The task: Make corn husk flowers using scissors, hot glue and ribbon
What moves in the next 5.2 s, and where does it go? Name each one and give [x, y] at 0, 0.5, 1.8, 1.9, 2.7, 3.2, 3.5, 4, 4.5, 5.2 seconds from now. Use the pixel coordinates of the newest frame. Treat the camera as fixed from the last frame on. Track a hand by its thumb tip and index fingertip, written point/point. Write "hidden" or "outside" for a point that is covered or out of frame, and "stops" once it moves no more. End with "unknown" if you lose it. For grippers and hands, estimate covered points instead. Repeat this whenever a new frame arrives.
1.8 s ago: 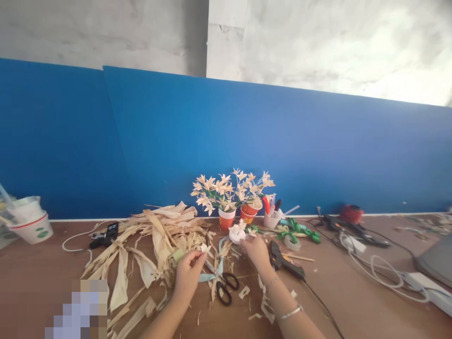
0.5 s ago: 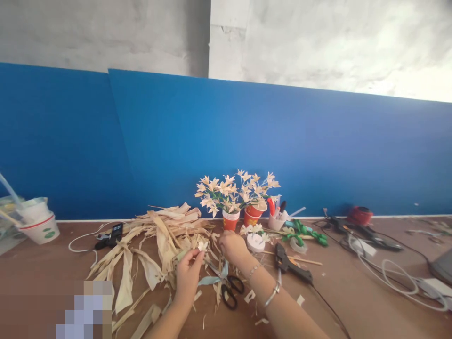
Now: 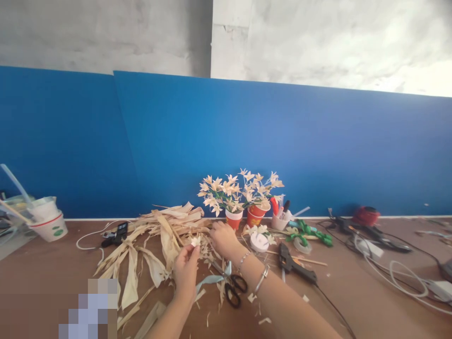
small corn husk flower: [195, 242] hidden [203, 239] [203, 238] [205, 238] [206, 239] [207, 239] stops
thin wire stem: hidden [163, 208] [254, 215] [257, 222] [218, 255] stops
left hand: [199, 246]/[197, 249] [199, 249]/[197, 251] [205, 244]/[206, 242] [207, 244]/[207, 242] [208, 243]/[209, 240] [210, 244]/[211, 242] [211, 246]/[212, 243] [213, 247]/[214, 243] [215, 248]/[215, 246] [215, 248]/[216, 250]
right hand: [213, 237]/[212, 237] [172, 214]/[162, 207] [265, 223]/[257, 214] [263, 227]/[253, 223] [225, 261]/[217, 260] [225, 261]/[217, 258] [226, 259]/[219, 258] [226, 259]/[219, 260] [226, 260]/[219, 262] [225, 260]/[219, 264]

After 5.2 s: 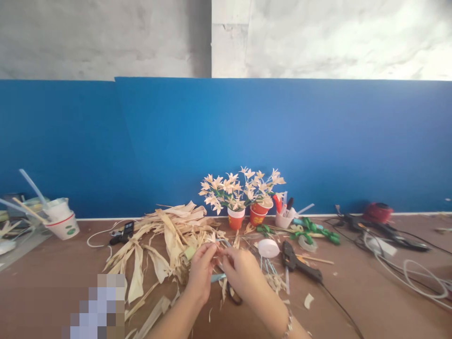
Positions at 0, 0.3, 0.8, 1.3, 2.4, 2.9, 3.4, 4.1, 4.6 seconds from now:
small corn husk flower: [211, 239] [211, 239] [210, 239] [209, 240] [212, 235] [192, 224] [190, 223] [222, 236] [228, 239]
thin wire stem: [219, 250] [218, 251] [218, 251] [215, 256] [215, 257] [216, 286] [205, 272] [220, 263] [225, 265]
left hand: [217, 246]/[218, 248] [218, 247]/[218, 250] [216, 244]/[218, 249] [212, 245]/[215, 251] [217, 246]/[219, 248] [196, 233]/[196, 232] [193, 231]/[194, 230] [221, 245]/[222, 253] [227, 254]/[222, 262]
right hand: [227, 257]/[221, 262] [227, 258]/[222, 265] [227, 257]/[221, 264] [220, 261]/[217, 271] [214, 250]/[214, 259] [213, 272]/[215, 283] [204, 276]/[207, 281] [221, 245]/[218, 248] [225, 246]/[228, 254]

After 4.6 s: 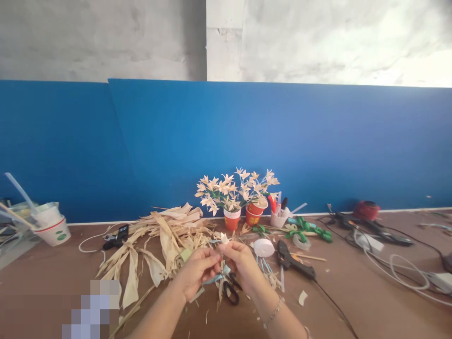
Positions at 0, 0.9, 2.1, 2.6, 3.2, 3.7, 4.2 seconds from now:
small corn husk flower: [225, 239] [221, 240] [220, 241] [218, 239] [213, 239] [214, 239] [218, 242]
thin wire stem: [221, 266] [217, 265] [217, 265] [215, 267] [205, 270] [205, 271] [208, 273]
left hand: [224, 255]/[218, 263] [218, 254]/[219, 256] [222, 255]/[219, 257] [219, 253]/[218, 256] [216, 248]/[213, 253] [217, 249]/[214, 253] [220, 254]/[217, 257]
right hand: [221, 247]/[225, 255] [218, 248]/[215, 254] [219, 246]/[220, 256] [218, 247]/[217, 255] [267, 246]/[263, 244] [267, 242]/[263, 244] [299, 267]/[290, 254]

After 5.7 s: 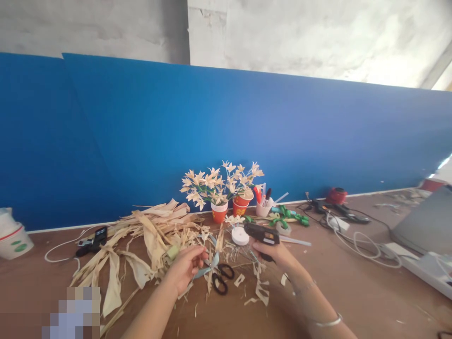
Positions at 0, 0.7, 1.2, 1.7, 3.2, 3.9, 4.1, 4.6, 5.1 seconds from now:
small corn husk flower: [206, 236] [209, 239] [210, 239] [210, 239] [193, 228] [201, 230] [204, 231] stops
black hot glue gun: [263, 235] [229, 254] [229, 254] [229, 255] [276, 248] stops
light blue ribbon strip: [209, 267] [209, 267] [209, 267] [209, 267] [193, 275] [203, 263] stops
left hand: [206, 249]/[206, 251] [211, 251]/[209, 256] [211, 251]/[209, 256] [212, 251]/[209, 257] [196, 238]/[195, 241] [200, 239]/[199, 244] [202, 242]/[201, 248] stops
right hand: [253, 245]/[254, 249] [226, 260]/[230, 263] [226, 260]/[231, 264] [225, 261]/[230, 265] [220, 265]/[216, 269] [204, 238]/[209, 244] [200, 242]/[207, 247] [202, 238]/[206, 248] [204, 237]/[210, 242]

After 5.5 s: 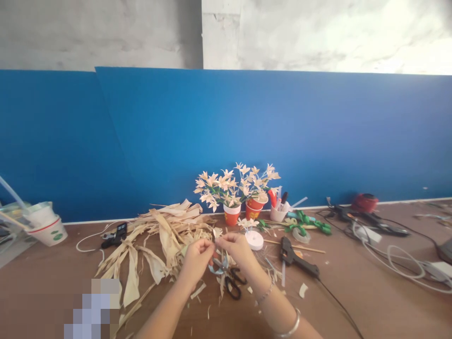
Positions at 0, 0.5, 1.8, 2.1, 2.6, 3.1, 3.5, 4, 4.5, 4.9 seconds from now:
small corn husk flower: [218, 233] [217, 233] [229, 241] [230, 241] [230, 240] [228, 242] [228, 254] [236, 277] [240, 282] [214, 243]
thin wire stem: hidden hidden hidden hidden [182, 238] [175, 241] [161, 211] [197, 199] [198, 207] [152, 204]
light blue ribbon strip: [220, 266] [219, 267] [218, 252] [220, 252] [219, 252] [222, 262] [220, 268] [219, 265] [218, 262] [217, 260]
left hand: [215, 245]/[215, 251] [219, 246]/[219, 254] [214, 241]/[213, 243] [215, 240]/[217, 240] [217, 240]/[212, 233] [216, 242]/[217, 246] [221, 249]/[220, 256] [235, 272]/[231, 280] [235, 273]/[236, 279] [207, 239]/[208, 242]
right hand: [216, 239]/[219, 246] [217, 240]/[218, 247] [228, 238]/[218, 233] [226, 237]/[222, 237] [225, 236]/[222, 236] [223, 244]/[219, 239] [223, 239]/[220, 236] [220, 256]/[221, 256] [219, 253]/[219, 255] [241, 273]/[241, 276]

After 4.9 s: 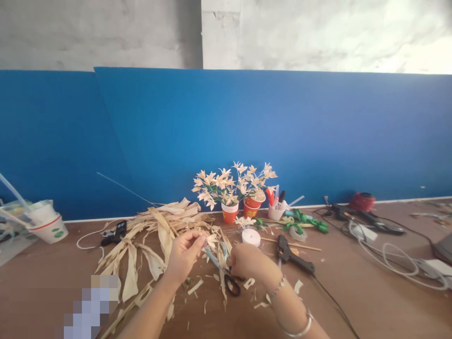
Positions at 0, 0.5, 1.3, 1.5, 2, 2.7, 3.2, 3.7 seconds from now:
small corn husk flower: [211, 241] [172, 216] [224, 274] [225, 277] [228, 276] [225, 273] [224, 250] [230, 247]
thin wire stem: [150, 202] [168, 198] [192, 192] [194, 205] [196, 206] [210, 196] [162, 201] [139, 212]
light blue ribbon strip: [214, 257] [174, 240] [225, 260] [226, 265] [227, 265] [203, 281] [205, 272] [206, 265]
black-handled scissors: [230, 280] [227, 261] [233, 269] stops
left hand: [205, 236]/[206, 239] [168, 219]/[167, 221] [224, 261]/[223, 265] [225, 266]/[222, 271] [228, 264]/[223, 267] [228, 259]/[219, 263] [218, 244]/[214, 252] [214, 242]/[214, 245]
right hand: [238, 270]/[238, 273] [239, 264]/[234, 256] [220, 247]/[218, 250] [220, 251]/[219, 254] [219, 250]/[220, 252] [217, 245]/[219, 246] [223, 254]/[217, 242] [221, 248]/[219, 245]

